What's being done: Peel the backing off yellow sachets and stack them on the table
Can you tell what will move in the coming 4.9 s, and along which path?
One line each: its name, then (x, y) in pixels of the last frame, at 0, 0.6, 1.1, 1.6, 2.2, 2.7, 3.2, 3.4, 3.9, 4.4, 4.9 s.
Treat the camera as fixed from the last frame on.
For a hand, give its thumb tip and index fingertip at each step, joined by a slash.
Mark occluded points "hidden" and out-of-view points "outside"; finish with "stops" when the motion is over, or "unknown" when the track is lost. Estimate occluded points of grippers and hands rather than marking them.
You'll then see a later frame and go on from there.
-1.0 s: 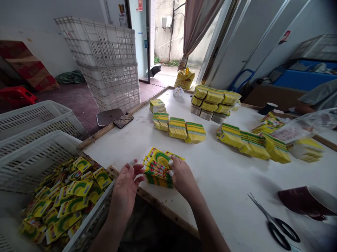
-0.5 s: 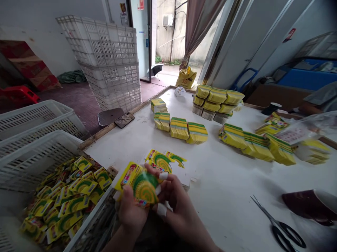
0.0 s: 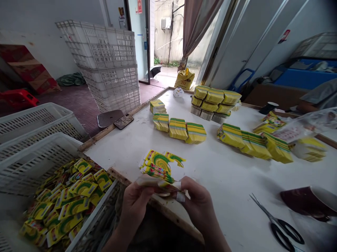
yellow and green paper carton: (155, 183) (173, 200) (167, 191) (164, 190) (86, 163) hidden hidden hidden hidden hidden hidden
yellow and green paper carton: (159, 163) (159, 163) (159, 163) (159, 163) (159, 163) (160, 165) (155, 178) (159, 181) (170, 199) (168, 200) (164, 188)
left hand: (148, 184)/(155, 178) (170, 216)/(170, 183) (170, 207)/(167, 176) (165, 200)/(166, 178) (82, 179)/(117, 158) (124, 175)/(131, 161) (147, 187)/(154, 175) (141, 177)/(152, 173) (173, 213)/(165, 177) (170, 205)/(166, 173) (168, 199)/(162, 169)
right hand: (175, 189)/(177, 194) (179, 183)/(181, 162) (167, 199)/(167, 171) (174, 199)/(167, 188) (172, 176)/(173, 162) (169, 177)/(174, 161) (160, 195)/(164, 184) (181, 185)/(178, 189) (184, 191)/(192, 165) (169, 201)/(164, 177) (170, 200)/(164, 186)

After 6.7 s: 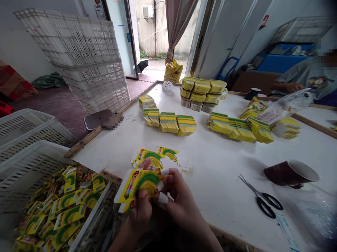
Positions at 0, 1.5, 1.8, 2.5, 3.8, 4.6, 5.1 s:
yellow and green paper carton: (140, 188) (146, 179) (150, 198) (165, 199) (146, 187) hidden hidden
yellow and green paper carton: (149, 158) (149, 158) (149, 158) (149, 158) (149, 158) (148, 163) (141, 178)
left hand: (148, 186)/(150, 169) (140, 178)/(143, 175) (146, 225)/(149, 166) (166, 209)/(164, 180) (144, 192)/(137, 172) (126, 184)/(121, 160) unknown
right hand: (153, 196)/(159, 174) (161, 186)/(162, 189) (171, 197)/(159, 202) (163, 205)/(159, 172) (153, 197)/(160, 163) (159, 179)/(162, 161) (150, 196)/(155, 184)

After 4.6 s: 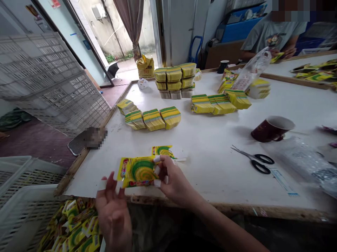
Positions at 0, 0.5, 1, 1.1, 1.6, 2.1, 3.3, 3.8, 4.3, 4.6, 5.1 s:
yellow and green paper carton: (138, 172) (132, 193) (154, 198) (157, 196) (167, 201) (157, 188) hidden hidden hidden hidden hidden
yellow and green paper carton: hidden (143, 167) (143, 167) (143, 167) (143, 167) (143, 167) (138, 168) (122, 203) (148, 211) (156, 195) (153, 200)
right hand: (156, 183)/(152, 165) (148, 206)/(150, 192) (162, 198)/(157, 201) (164, 193)/(159, 176) (161, 191)/(152, 178) (167, 188)/(152, 177) (157, 176)/(151, 162) (145, 223)/(141, 198) (162, 202)/(159, 206) (162, 190)/(162, 160) (154, 208)/(142, 181)

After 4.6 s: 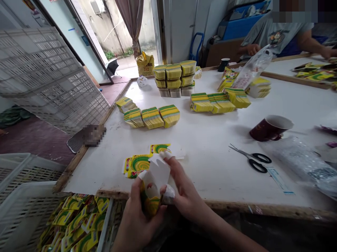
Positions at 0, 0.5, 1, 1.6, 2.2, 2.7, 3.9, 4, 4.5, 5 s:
yellow and green paper carton: (153, 193) (150, 197) (146, 195) (147, 192) (144, 195) hidden hidden hidden hidden hidden
yellow and green paper carton: (138, 164) (138, 164) (138, 164) (138, 164) (138, 164) (138, 165) (127, 191) (129, 189) (153, 195) (160, 191)
left hand: (160, 202)/(144, 175) (164, 202)/(150, 177) (149, 200)/(138, 179) (151, 196)/(141, 176) (149, 199)/(136, 178) unknown
right hand: (159, 188)/(160, 158) (151, 205)/(139, 179) (158, 204)/(140, 194) (149, 204)/(142, 172) (150, 201)/(140, 177) (153, 170)/(148, 159) (141, 201)/(144, 189) (148, 193)/(151, 190) (162, 200)/(159, 206) (166, 181)/(155, 167)

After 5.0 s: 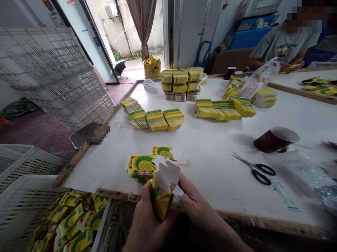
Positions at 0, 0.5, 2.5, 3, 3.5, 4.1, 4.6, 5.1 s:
yellow and green paper carton: (162, 194) (169, 199) hidden hidden hidden hidden hidden hidden
yellow and green paper carton: (143, 165) (143, 165) (143, 165) (134, 177) (127, 195) (153, 199) (162, 200) (161, 200)
left hand: (172, 206)/(154, 181) (172, 206)/(161, 177) (105, 196)/(43, 206) (115, 204)/(114, 177) (101, 218)/(130, 180) (163, 222)/(153, 182) (168, 205)/(152, 184) (167, 209)/(159, 186)
right hand: (169, 184)/(158, 169) (168, 181)/(158, 177) (161, 173)/(153, 164) (155, 191)/(151, 167) (147, 213)/(145, 192) (166, 207)/(158, 207) (165, 195)/(152, 192) (160, 204)/(151, 179)

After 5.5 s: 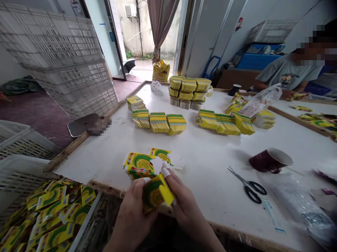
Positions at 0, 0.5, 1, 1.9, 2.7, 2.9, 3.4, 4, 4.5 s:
yellow and green paper carton: (141, 163) (141, 163) (138, 164) (124, 195) (160, 195) (166, 204) (158, 204) (155, 199) (42, 194)
left hand: (152, 201)/(148, 181) (152, 205)/(146, 185) (97, 189)/(42, 192) (102, 223)/(129, 184) (167, 202)/(155, 179) (166, 209)/(164, 183) (159, 199)/(155, 182) (156, 207)/(148, 179) (30, 215)/(79, 178)
right hand: (164, 199)/(160, 172) (161, 208)/(154, 195) (154, 173)/(149, 162) (136, 212)/(141, 194) (172, 192)/(184, 161) (162, 193)/(158, 173) (158, 204)/(148, 184) (166, 212)/(156, 200) (156, 177)/(152, 164)

